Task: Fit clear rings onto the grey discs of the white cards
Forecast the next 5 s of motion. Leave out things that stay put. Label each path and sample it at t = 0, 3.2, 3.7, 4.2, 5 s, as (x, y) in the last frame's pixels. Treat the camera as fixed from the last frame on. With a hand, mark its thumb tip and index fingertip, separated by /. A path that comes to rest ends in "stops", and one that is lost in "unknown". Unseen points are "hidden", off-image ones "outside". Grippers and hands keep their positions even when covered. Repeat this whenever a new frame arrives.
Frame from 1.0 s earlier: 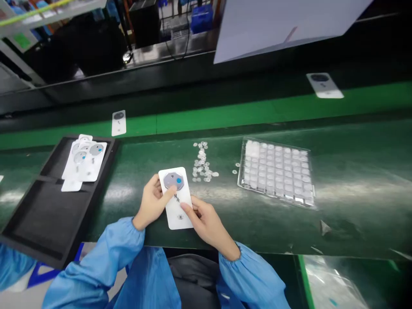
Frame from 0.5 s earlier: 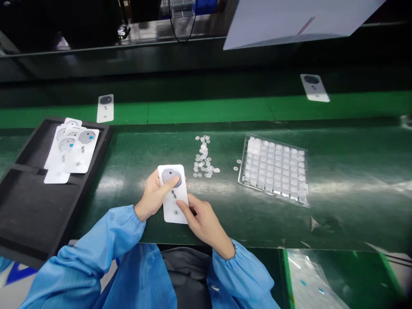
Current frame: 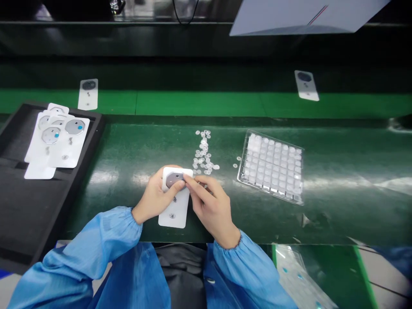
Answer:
white card with grey disc: (175, 197) hidden (194, 177) (191, 203) (180, 201)
right hand: (192, 187)/(182, 177) (218, 236)/(212, 231) (202, 209)/(194, 198) (199, 206)/(205, 184) (193, 194)/(192, 197)

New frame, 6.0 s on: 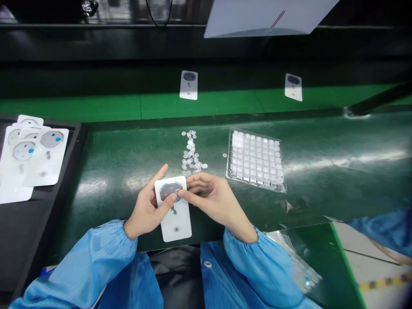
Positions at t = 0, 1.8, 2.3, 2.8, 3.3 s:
white card with grey disc: (174, 209) (174, 205) (200, 203) (228, 219) (184, 208)
left hand: (178, 194)/(165, 166) (182, 194)/(177, 173) (171, 196)/(164, 173) (177, 196)/(169, 163) (185, 200)/(187, 191)
right hand: (178, 194)/(184, 189) (185, 193)/(186, 173) (184, 192)/(178, 186) (195, 193)/(192, 190) (188, 196)/(188, 203)

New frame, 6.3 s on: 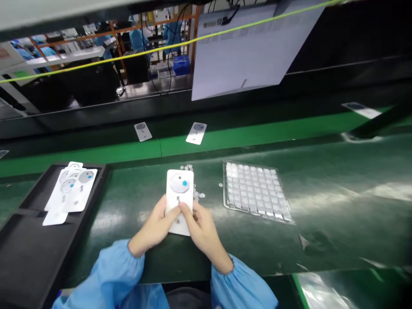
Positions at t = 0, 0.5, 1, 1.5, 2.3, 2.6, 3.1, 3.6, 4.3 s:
white card with grey disc: (180, 201) (177, 223) (180, 231) (184, 230) (182, 227) stops
left hand: (181, 200)/(180, 191) (181, 202)/(177, 202) (182, 208)/(179, 206) (179, 210)/(182, 205) (179, 205)/(179, 200) (185, 210)/(178, 197) (182, 207)/(177, 200) (180, 204)/(177, 199) (180, 207)/(181, 198)
right hand: (181, 205)/(175, 205) (178, 226)/(178, 233) (188, 215)/(178, 207) (186, 211)/(180, 210) (274, 238)/(275, 241) outside (241, 234)/(239, 228) (188, 225)/(186, 220) (189, 224)/(186, 220)

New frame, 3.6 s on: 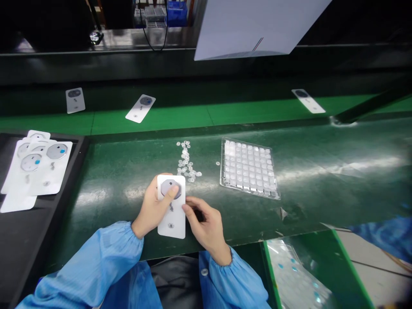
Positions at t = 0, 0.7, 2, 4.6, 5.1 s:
white card with grey disc: (140, 108) (140, 108) (140, 108) hidden (151, 173)
left hand: (178, 185)/(173, 179) (178, 188)/(177, 178) (170, 191)/(173, 175) unknown

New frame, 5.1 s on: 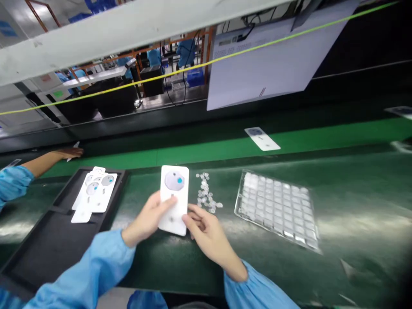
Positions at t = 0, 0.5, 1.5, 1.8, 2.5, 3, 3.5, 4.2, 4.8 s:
white card with grey disc: (174, 199) (189, 230) (194, 238) (195, 237) (195, 238) (196, 239) (196, 239) (193, 239) (196, 242)
small blue protective film: (180, 180) (185, 192) (198, 218) (200, 219) (200, 218) (200, 220) (201, 220) hidden hidden
left hand: (174, 192)/(175, 191) (197, 212)/(195, 213) (194, 214)/(199, 224) (196, 216)/(201, 226) (196, 217)/(200, 229) (200, 225)/(202, 226) (201, 224)/(201, 229) (199, 223)/(199, 221) (199, 226)/(202, 226)
right hand: (186, 216)/(182, 210) (202, 236)/(199, 236) (205, 218)/(201, 219) (207, 221)/(199, 216) (207, 220)/(200, 216) (205, 222)/(199, 220) (207, 222)/(201, 216) (207, 229)/(200, 218) (204, 224)/(200, 223)

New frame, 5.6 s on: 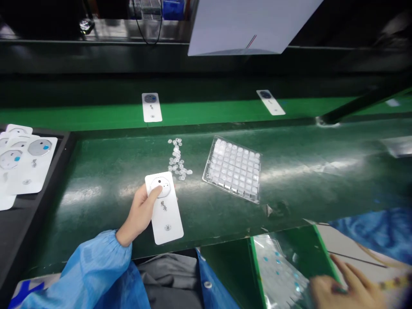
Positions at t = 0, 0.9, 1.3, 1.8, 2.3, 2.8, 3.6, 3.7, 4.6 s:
white card with grey disc: (164, 207) (152, 197) (152, 199) (152, 199) (152, 200) (155, 192) (154, 194) (155, 197) (156, 202)
small clear ring: hidden (185, 175) (177, 185) (163, 191) (166, 189) hidden hidden hidden (169, 200)
left hand: (166, 186)/(169, 185) (151, 177)/(154, 176) (159, 188)/(164, 179) (165, 196)/(165, 190) (165, 192)/(166, 189) (164, 186)/(165, 182) (162, 186)/(164, 181) (163, 189)/(165, 182) (169, 202)/(171, 195)
right hand: (313, 254)/(311, 241) (187, 178)/(185, 180) (178, 186)/(182, 180) (162, 193)/(172, 185) (162, 190)/(170, 187) (184, 277)/(180, 279) (172, 254)/(167, 255) (173, 264)/(169, 273) (175, 199)/(169, 202)

